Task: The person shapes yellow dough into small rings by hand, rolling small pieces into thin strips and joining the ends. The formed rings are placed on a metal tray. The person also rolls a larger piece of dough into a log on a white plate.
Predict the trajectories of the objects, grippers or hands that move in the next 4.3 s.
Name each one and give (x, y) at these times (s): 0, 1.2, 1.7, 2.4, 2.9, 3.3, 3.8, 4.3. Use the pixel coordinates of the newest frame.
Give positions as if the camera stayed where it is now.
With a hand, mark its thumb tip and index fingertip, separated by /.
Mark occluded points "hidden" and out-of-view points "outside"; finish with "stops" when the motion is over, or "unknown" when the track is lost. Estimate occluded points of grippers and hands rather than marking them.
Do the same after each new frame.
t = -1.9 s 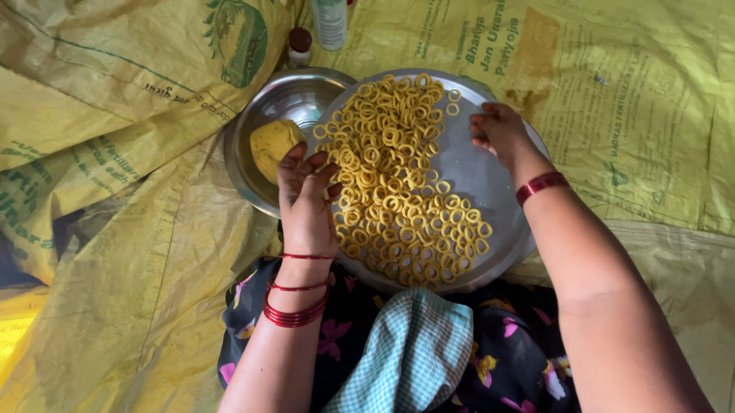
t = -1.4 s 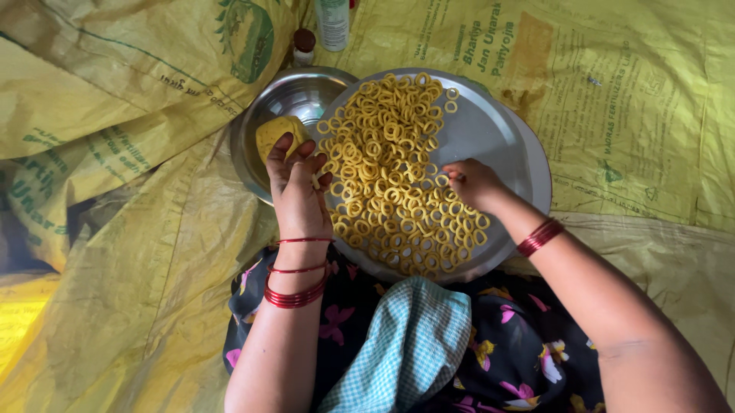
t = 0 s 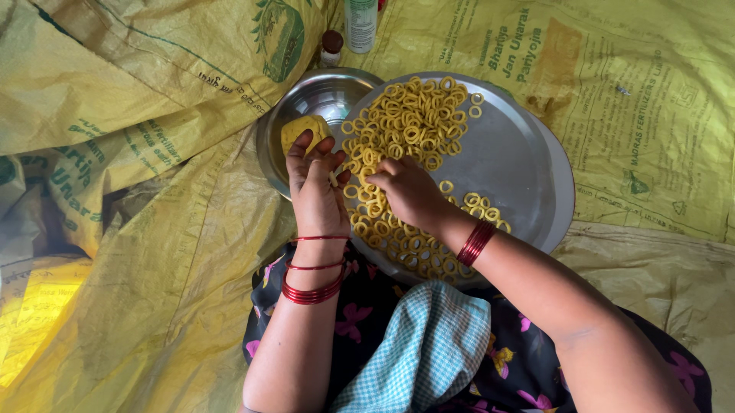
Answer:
right hand: (388, 187)/(371, 181) (419, 178)/(399, 175) (469, 183)/(464, 176) (424, 181)/(426, 172) (428, 193)/(430, 188) (417, 178)/(422, 174) (392, 222)/(392, 190) (402, 227)/(383, 198)

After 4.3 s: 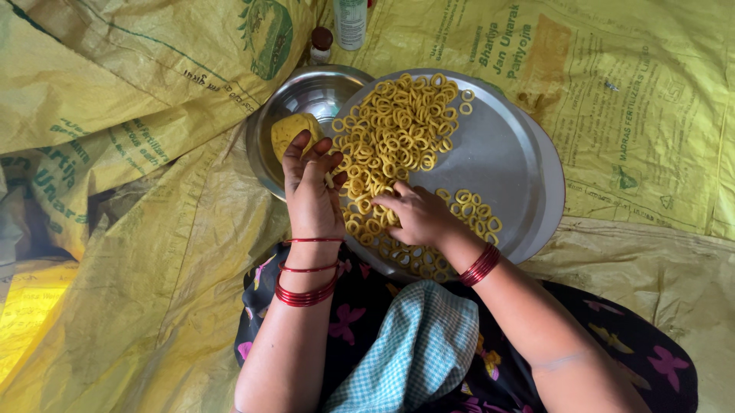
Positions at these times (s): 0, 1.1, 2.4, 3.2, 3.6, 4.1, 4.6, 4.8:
right hand: (394, 228)/(375, 199) (375, 192)/(363, 176) (389, 150)/(379, 134) (410, 130)/(397, 123) (406, 148)/(381, 142) (429, 147)/(409, 142) (418, 194)/(403, 199) (425, 184)/(408, 181)

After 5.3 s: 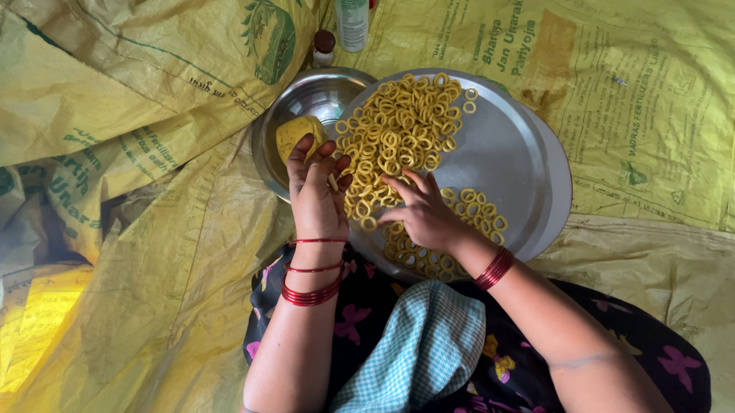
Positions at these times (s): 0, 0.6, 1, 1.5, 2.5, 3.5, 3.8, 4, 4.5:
right hand: (407, 210)/(388, 221) (449, 231)/(419, 237) (438, 225)/(389, 222) (427, 226)/(386, 229) (392, 211)/(394, 201) (449, 194)/(434, 189) (447, 191)/(422, 187) (484, 175)/(475, 159) (441, 193)/(441, 196)

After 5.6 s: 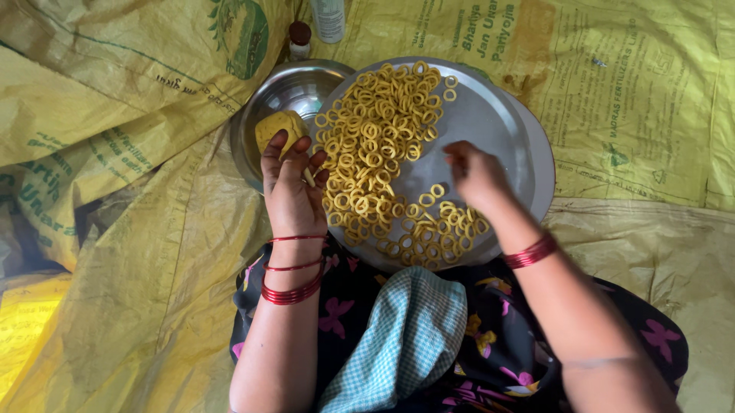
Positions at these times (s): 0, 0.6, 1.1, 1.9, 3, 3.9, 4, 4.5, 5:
left hand: (297, 152)/(284, 135) (304, 152)/(290, 134) (303, 152)/(289, 134) (304, 154)/(290, 135) (427, 294)/(423, 288) (442, 309)/(436, 298) stops
right hand: (454, 159)/(445, 149) (465, 196)/(458, 194) (424, 164)/(416, 151) (429, 159)/(421, 143) (464, 218)/(466, 221) (425, 214)/(424, 208) (419, 215)/(417, 208) (407, 213)/(398, 201) (407, 263)/(384, 259)

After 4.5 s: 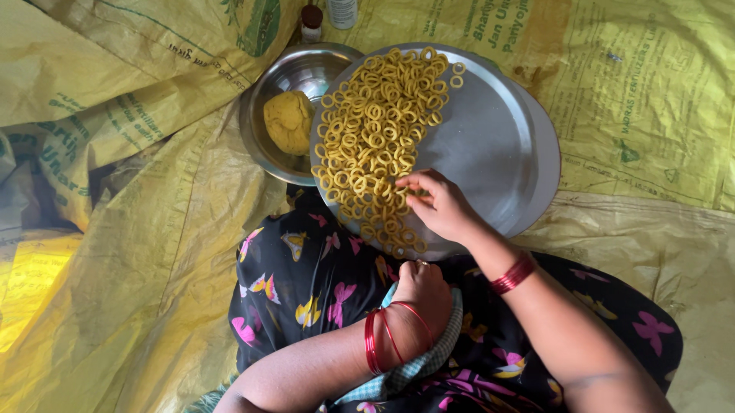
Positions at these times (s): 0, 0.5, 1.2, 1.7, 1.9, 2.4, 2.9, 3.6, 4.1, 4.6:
left hand: (434, 299)/(431, 289) (440, 298)/(433, 289) (436, 298)/(431, 289) (445, 291)/(438, 286) (442, 294)/(438, 287) (441, 293)/(437, 288) (440, 292)/(437, 286) (421, 258)/(426, 245) (319, 155)/(307, 135) (305, 156)/(287, 134)
right hand: (406, 202)/(398, 189) (404, 252)/(381, 247) (382, 222)/(366, 225) (399, 198)/(394, 177) (397, 194)/(385, 175) (424, 179)/(400, 160) (429, 184)/(427, 166) (430, 177)/(424, 165) (410, 207)/(410, 196) (425, 204)/(396, 204)

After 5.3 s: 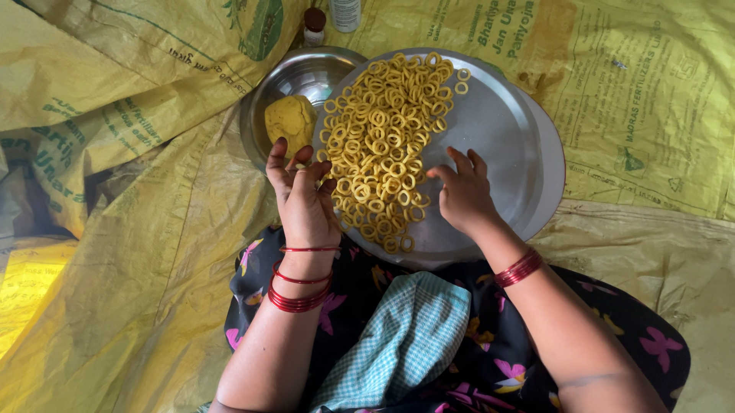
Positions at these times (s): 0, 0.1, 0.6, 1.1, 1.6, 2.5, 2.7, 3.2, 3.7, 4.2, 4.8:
round metal tray: (428, 158) (428, 158) (428, 158) (428, 158) (428, 158) (428, 158) (428, 158) (427, 170) (422, 166) (436, 158) (600, 193)
pile of yellow dough rings: (382, 143) (382, 143) (381, 145) (377, 144) (377, 146) (381, 144) (383, 142) (380, 163) (376, 156) (393, 144) (570, 153)
small strip of yellow dough: (302, 168) (302, 168) (304, 168) (303, 167) (299, 165) (292, 166) (290, 167) (309, 149) hidden hidden hidden
left hand: (315, 167)/(283, 142) (317, 169)/(285, 142) (318, 168)/(287, 142) (316, 167)/(288, 141) (310, 166)/(282, 141) (299, 163)/(275, 141) (297, 164)/(275, 143) (299, 114)/(314, 114) (297, 148)/(295, 163) (295, 128)/(322, 168) (452, 108)/(478, 139)
right hand: (445, 190)/(430, 176) (445, 190)/(429, 169) (434, 188)/(417, 173) (408, 195)/(383, 185) (426, 213)/(419, 215) (362, 239)/(351, 231) (364, 226)/(352, 219) (538, 183)/(563, 161) (518, 178)/(517, 189) (538, 167)/(531, 168) (718, 254)/(695, 246)

